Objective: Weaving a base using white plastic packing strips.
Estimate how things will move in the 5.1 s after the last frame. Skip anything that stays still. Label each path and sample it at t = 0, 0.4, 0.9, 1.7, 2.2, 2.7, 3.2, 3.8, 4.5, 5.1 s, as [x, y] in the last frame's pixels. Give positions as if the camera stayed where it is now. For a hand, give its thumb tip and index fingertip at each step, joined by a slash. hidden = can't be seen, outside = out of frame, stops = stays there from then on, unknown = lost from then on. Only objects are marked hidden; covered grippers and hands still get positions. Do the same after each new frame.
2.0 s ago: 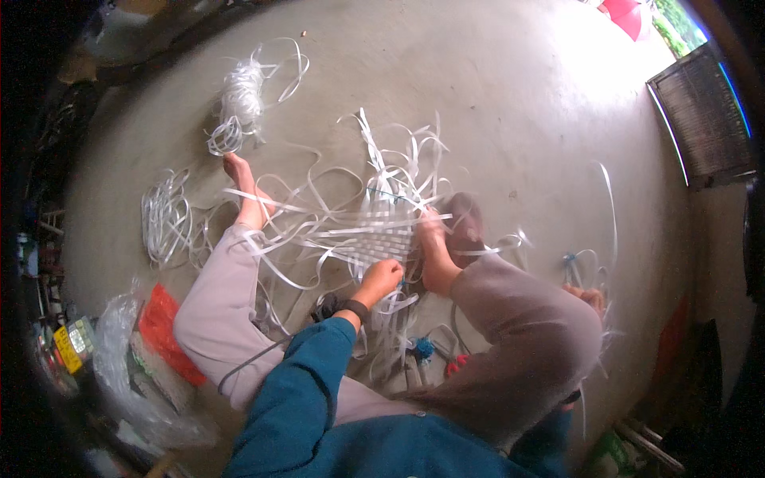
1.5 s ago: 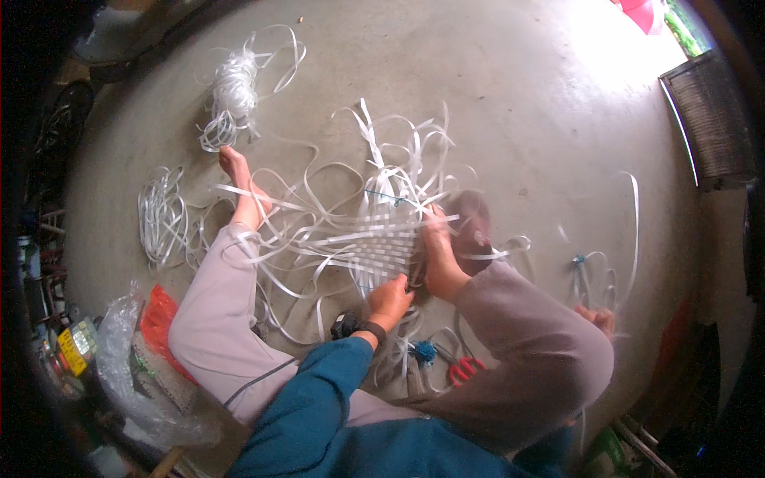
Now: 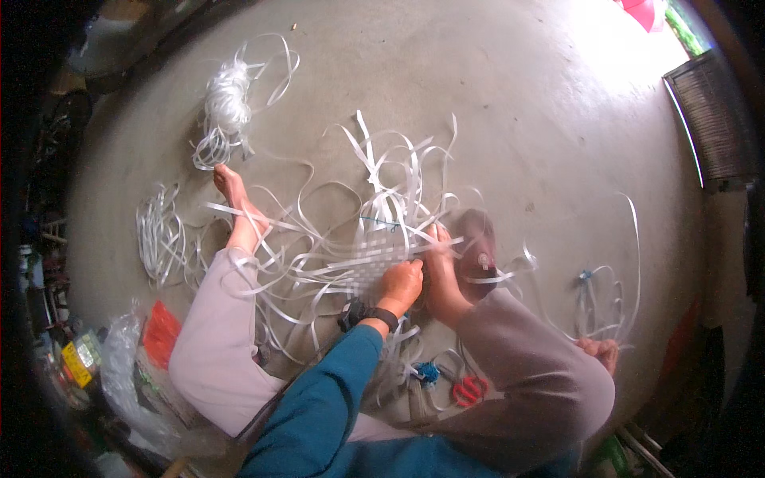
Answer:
left hand: [421, 271]/[419, 270] [424, 263]/[418, 263] [428, 263]/[415, 257] [418, 260]/[409, 255] [406, 262]/[403, 254] [410, 267]/[398, 253] [412, 261]/[408, 249] [418, 263]/[414, 251] [399, 275]/[397, 268] [336, 244]/[335, 239]
right hand: [432, 253]/[432, 246] [442, 245]/[437, 234] [611, 345]/[598, 346] stops

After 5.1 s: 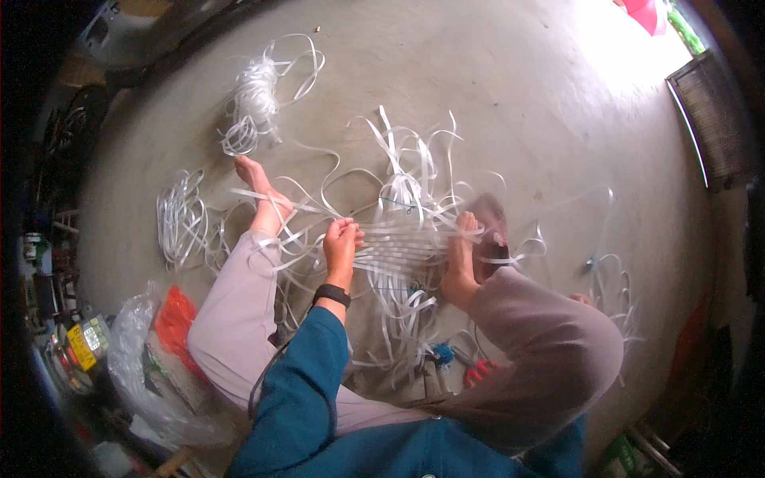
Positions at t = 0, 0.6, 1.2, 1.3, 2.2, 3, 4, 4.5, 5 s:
woven base of white plastic strips: [398, 249] [393, 247] [396, 247] [390, 249] [387, 250] [384, 258] [377, 253] [378, 255] [381, 259]
left hand: [347, 229]/[346, 224] [376, 223]/[369, 209] [384, 215]/[383, 202] [377, 219]/[377, 205] [382, 214]/[384, 208] [386, 221]/[386, 213] [378, 220]/[383, 223] [380, 225]/[382, 228] [378, 234]/[379, 235]
right hand: [477, 251]/[470, 235] [438, 264]/[447, 234] [609, 254]/[604, 247] [581, 209]/[573, 209] [400, 213]/[404, 208] [387, 218]/[391, 217] [387, 238]/[391, 237] [390, 245]/[389, 239] [397, 245]/[398, 243]

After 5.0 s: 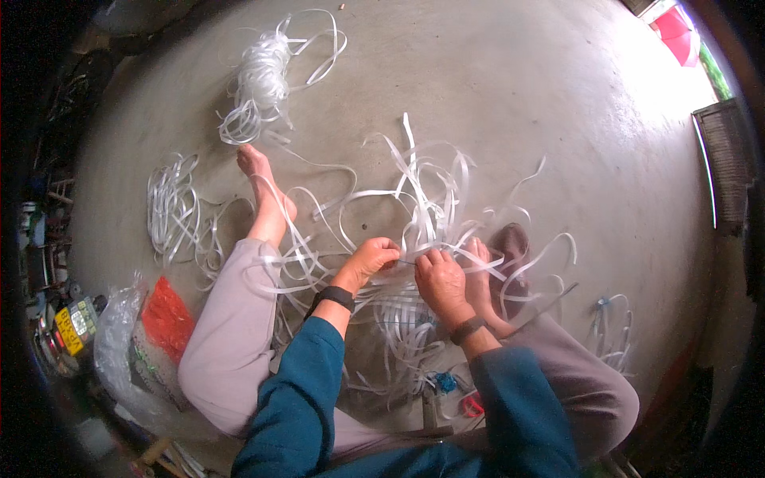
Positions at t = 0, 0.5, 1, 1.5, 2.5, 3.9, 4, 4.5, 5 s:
woven base of white plastic strips: [403, 283] [407, 284] [408, 286] [408, 287] [393, 293] [387, 272] [387, 272] [389, 273] [400, 271]
left hand: [403, 254]/[403, 254] [401, 251]/[400, 253] [391, 250]/[389, 252] [385, 248]/[383, 252] [360, 252]/[359, 256] [349, 235]/[349, 241] [347, 237]/[347, 242] [351, 235]/[349, 240] [398, 256]/[394, 249]
right hand: [423, 271]/[425, 269] [443, 262]/[447, 262] [440, 266]/[440, 256] [409, 314]/[407, 310] [442, 311]/[445, 307] [443, 283]/[443, 279] stops

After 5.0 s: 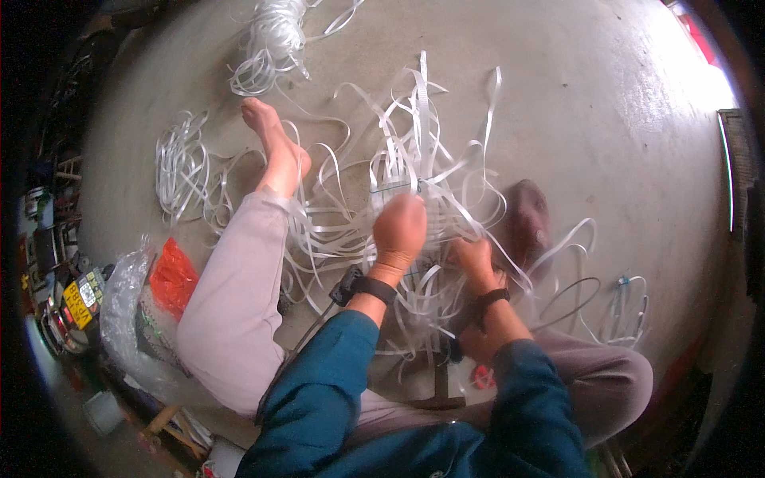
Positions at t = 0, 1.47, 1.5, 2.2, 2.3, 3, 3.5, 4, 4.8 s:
left hand: [419, 208]/[415, 201] [429, 238]/[427, 222] [429, 238]/[427, 222] [428, 235]/[427, 219] [428, 235]/[427, 218] [435, 236]/[430, 218] [434, 235]/[428, 214] [432, 235]/[427, 206] [431, 236]/[424, 204]
right hand: [460, 239]/[458, 238] [447, 245]/[448, 242] [447, 245]/[447, 242] [444, 246]/[444, 242] [446, 245]/[447, 241] [449, 245]/[445, 249] [446, 228]/[444, 223] [449, 214]/[450, 206] [447, 213]/[446, 201]

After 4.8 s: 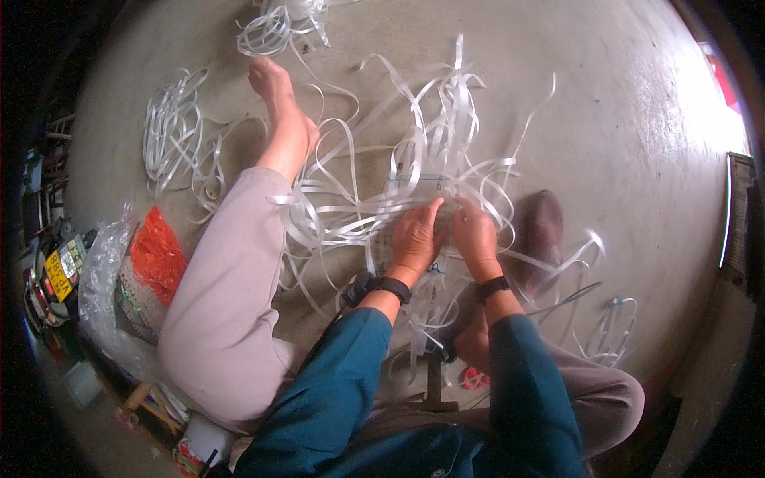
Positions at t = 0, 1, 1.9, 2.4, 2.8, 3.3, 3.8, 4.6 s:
woven base of white plastic strips: [427, 222] [426, 221] [428, 222] [427, 224] [426, 227] [431, 241] [432, 276] [424, 231]
left hand: [443, 233]/[441, 199] [445, 232]/[442, 202] [444, 237]/[441, 199] [429, 215]/[425, 201] [396, 196]/[394, 187] [417, 190]/[416, 180] [429, 237]/[431, 224] [420, 259]/[425, 249]
right hand: [463, 211]/[461, 198] [462, 203]/[464, 181] [464, 194]/[466, 195] [464, 199]/[464, 198] [467, 204]/[466, 198] [493, 225]/[486, 216] [486, 286]/[483, 273] [503, 251]/[504, 241]

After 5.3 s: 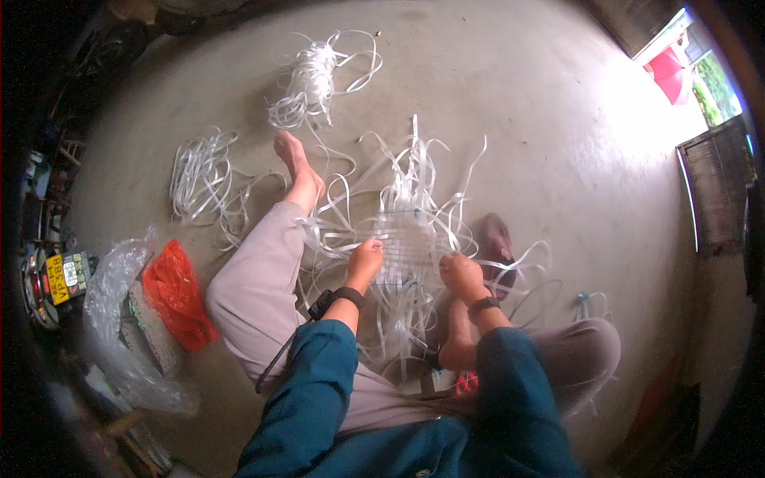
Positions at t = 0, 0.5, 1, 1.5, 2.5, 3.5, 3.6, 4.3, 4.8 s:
left hand: [378, 251]/[380, 247] [392, 249]/[392, 247] [405, 252]/[406, 250] [448, 284]/[448, 267] [453, 298]/[459, 291] [453, 305]/[452, 306] [447, 308]/[447, 310] stops
right hand: [446, 269]/[447, 269] [473, 246]/[480, 245] [478, 239]/[484, 241] [472, 242]/[477, 245] [485, 226]/[490, 228] [489, 239]/[492, 236] [485, 240]/[488, 236] [482, 237]/[487, 236] [478, 234]/[482, 234]

